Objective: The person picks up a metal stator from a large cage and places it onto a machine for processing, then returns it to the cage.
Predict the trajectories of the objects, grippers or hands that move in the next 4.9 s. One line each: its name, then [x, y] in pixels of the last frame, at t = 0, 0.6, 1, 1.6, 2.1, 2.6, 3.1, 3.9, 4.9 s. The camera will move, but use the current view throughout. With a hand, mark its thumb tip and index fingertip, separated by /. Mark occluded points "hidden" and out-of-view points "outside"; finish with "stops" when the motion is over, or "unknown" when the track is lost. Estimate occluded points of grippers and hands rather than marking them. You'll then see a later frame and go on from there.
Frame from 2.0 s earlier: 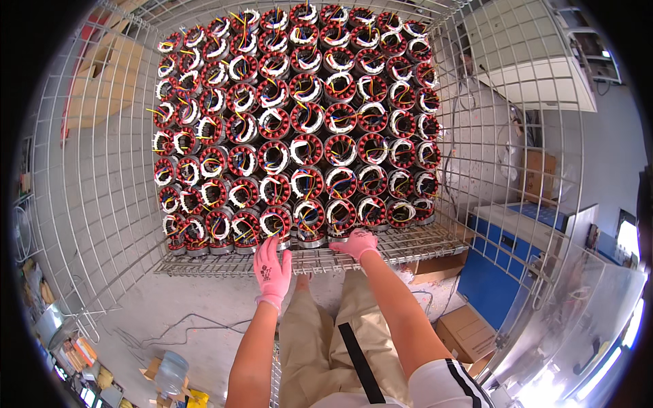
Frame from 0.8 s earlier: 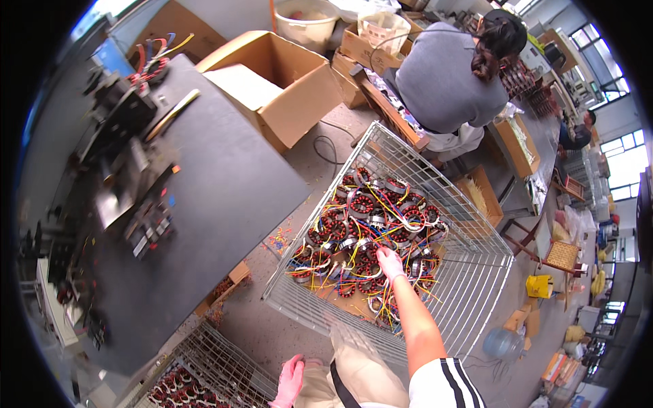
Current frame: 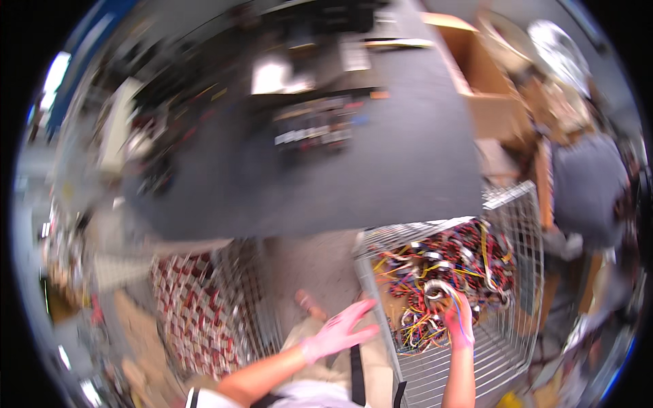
red-wound metal stator with wires: [443, 298] [291, 339] [286, 355] [261, 343] [248, 347] [249, 353] [246, 354] [238, 348] [231, 348]
left hand: [370, 331]/[369, 303] [285, 344]/[292, 332] [267, 340]/[277, 327] [250, 327]/[254, 315] [241, 332]/[245, 322] [238, 336]/[242, 328] [236, 336]/[238, 328] [233, 334]/[231, 325] [221, 339]/[223, 332]
right hand: [449, 291]/[441, 290] [286, 342]/[289, 328] [275, 352]/[282, 342] [241, 341]/[254, 336] [230, 344]/[244, 341] [232, 347]/[245, 343] [228, 347]/[240, 342] [219, 343]/[232, 340] [221, 344]/[230, 337]

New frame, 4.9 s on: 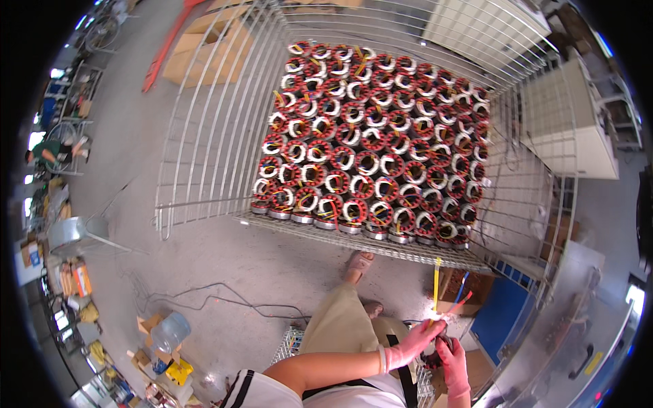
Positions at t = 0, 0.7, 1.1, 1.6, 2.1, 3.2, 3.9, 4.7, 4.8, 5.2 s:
red-wound metal stator with wires: [434, 352] [400, 387] outside outside [360, 404] [334, 362] [329, 351] [311, 335] [311, 337] [302, 334]
left hand: [436, 323]/[443, 328] [421, 359]/[413, 368] [442, 361]/[429, 370] [422, 307]/[410, 324] [326, 344]/[328, 333] [234, 296]/[234, 287] [233, 306]/[234, 296] [229, 309]/[230, 301] stops
right hand: [440, 341]/[438, 339] [411, 384]/[406, 378] outside/[407, 406] outside [367, 403]/[360, 394] [337, 357]/[331, 346] [333, 347]/[325, 337] [318, 332]/[310, 325] [318, 333]/[308, 325] [308, 328]/[297, 322]

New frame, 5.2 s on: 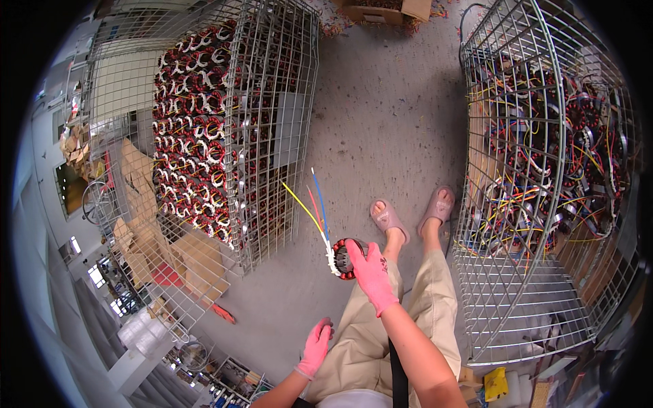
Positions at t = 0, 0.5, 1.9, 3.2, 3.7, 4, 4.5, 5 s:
red-wound metal stator with wires: [348, 259] [354, 267] outside hidden hidden hidden hidden hidden
right hand: [351, 243]/[362, 251] [353, 253]/[364, 261] [636, 262]/[553, 214] unknown

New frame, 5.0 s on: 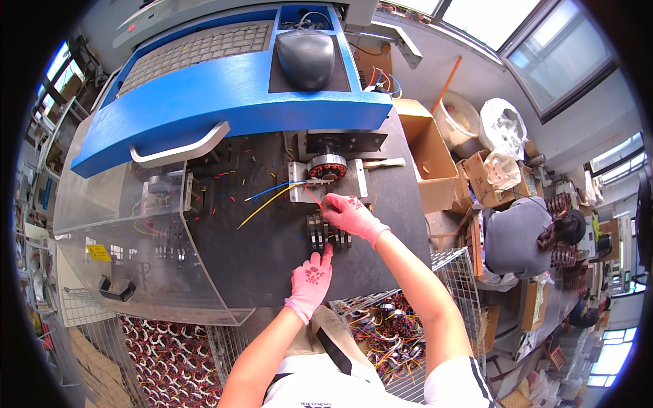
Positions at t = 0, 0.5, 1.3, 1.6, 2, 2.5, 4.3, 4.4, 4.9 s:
clear sliding safety cover: [138, 250] [138, 250] [138, 250] [138, 250] [138, 250] [138, 250] [371, 200] [403, 202] [191, 357]
left hand: [329, 269]/[327, 246] [238, 192]/[244, 183] [322, 272]/[317, 248] [324, 266]/[319, 245] [234, 216]/[250, 208] [320, 273]/[313, 245] [190, 298]/[176, 286] [184, 270]/[171, 255] [188, 264]/[184, 250]
right hand: [325, 212]/[326, 210] [320, 204]/[321, 206] [320, 218]/[325, 213] [318, 220]/[323, 214] [292, 213]/[291, 225] [315, 219]/[318, 216] [472, 242]/[456, 246] [489, 248]/[475, 245] [147, 234]/[154, 214]

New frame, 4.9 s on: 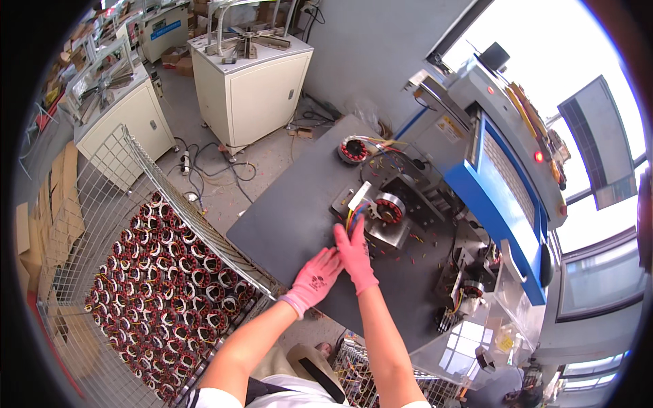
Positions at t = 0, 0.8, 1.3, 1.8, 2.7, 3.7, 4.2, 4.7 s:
red-wound metal stator with wires: [389, 208] [331, 299] [281, 384] [242, 385] [213, 394] [225, 335] stops
left hand: [330, 273]/[337, 260] [295, 301]/[322, 282] [255, 379]/[269, 364] [218, 382]/[229, 370] [203, 380]/[219, 374] [253, 381]/[261, 377] [256, 376]/[262, 370] [254, 379]/[260, 371]
right hand: [340, 228]/[350, 215] [346, 291]/[340, 272] [282, 341]/[273, 329] [232, 347]/[227, 330] [219, 394]/[216, 391] [234, 340]/[237, 332] stops

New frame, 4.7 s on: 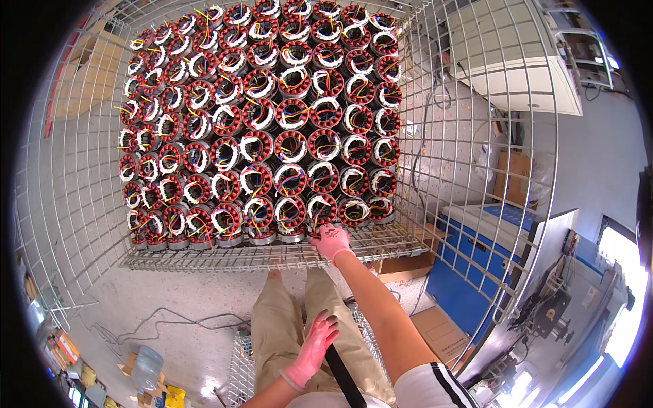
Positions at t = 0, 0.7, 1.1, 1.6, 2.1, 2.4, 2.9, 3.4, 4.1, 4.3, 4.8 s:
red-wound metal stator with wires: hidden hidden hidden hidden [331, 395] [332, 399] [346, 403] [249, 341] [255, 340] [263, 342] [263, 344]
left hand: [321, 324]/[325, 312] [316, 327]/[324, 315] [307, 336]/[313, 327] [373, 382]/[372, 364] [365, 383]/[377, 382] [364, 384]/[373, 382] [348, 396]/[342, 391] [243, 329]/[241, 328] [242, 329]/[245, 324] [251, 332]/[253, 328] [248, 334]/[254, 331]
right hand: [312, 242]/[321, 234] [312, 241]/[319, 230] [365, 290]/[364, 283] [343, 395]/[339, 390] [328, 392]/[330, 393] [335, 395]/[333, 396] outside [318, 248]/[344, 233] [312, 243]/[339, 224] [308, 245]/[337, 225] [310, 240]/[342, 228]

